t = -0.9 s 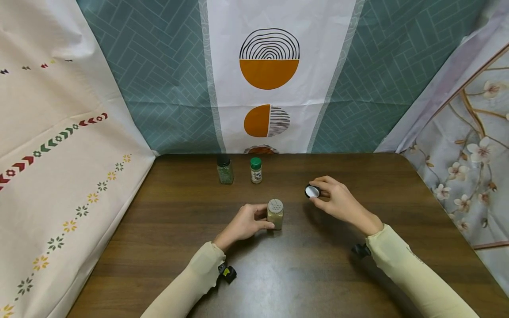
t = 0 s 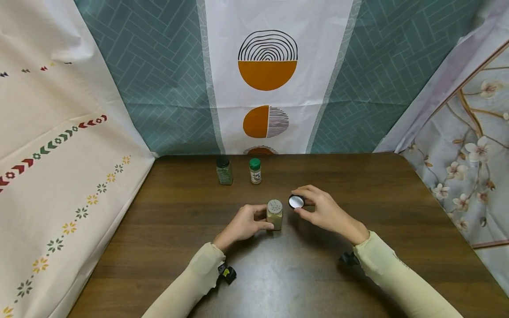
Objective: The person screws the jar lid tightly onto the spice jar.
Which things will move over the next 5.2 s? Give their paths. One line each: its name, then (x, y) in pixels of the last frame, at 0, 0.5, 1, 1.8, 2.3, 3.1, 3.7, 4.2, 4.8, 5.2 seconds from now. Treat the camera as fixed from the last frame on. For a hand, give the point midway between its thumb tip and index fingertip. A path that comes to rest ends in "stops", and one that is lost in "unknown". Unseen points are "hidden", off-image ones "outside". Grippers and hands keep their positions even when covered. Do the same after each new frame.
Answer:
black jar lid: (296, 201) (293, 205) (290, 204) (287, 201) (289, 203) (286, 207) stops
right hand: (291, 202) (288, 204) (283, 204) (280, 203) (282, 206) stops

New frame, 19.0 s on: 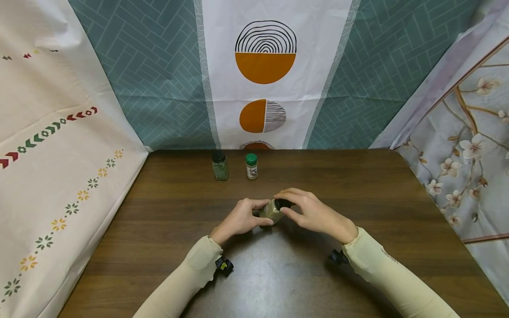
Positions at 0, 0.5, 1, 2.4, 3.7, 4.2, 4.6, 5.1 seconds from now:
glass jar of tan spice: (271, 211) (271, 211) (271, 211) (272, 210) (271, 206) (271, 204) stops
black jar lid: (282, 204) (282, 203) (282, 206) (283, 203) (277, 198) (275, 194) stops

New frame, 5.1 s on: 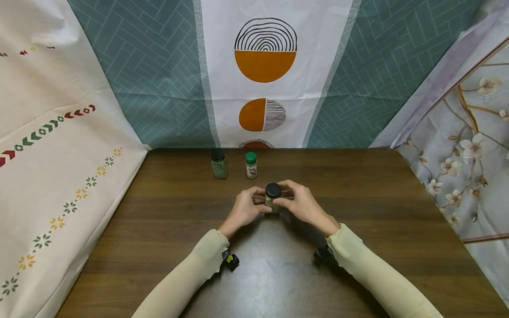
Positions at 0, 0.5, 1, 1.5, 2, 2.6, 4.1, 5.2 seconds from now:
glass jar of tan spice: (273, 200) (273, 196) (274, 193) (275, 191) (274, 187) (275, 184) (277, 178) (278, 175)
black jar lid: (273, 190) (274, 186) (275, 183) (275, 180) (275, 176) (276, 174) (278, 168) (278, 164)
left hand: (267, 201) (269, 198) (269, 194) (271, 191) (269, 189) (269, 187) (270, 183) (271, 180)
right hand: (272, 195) (274, 192) (274, 189) (274, 185) (274, 182) (275, 177) (279, 172) (280, 168)

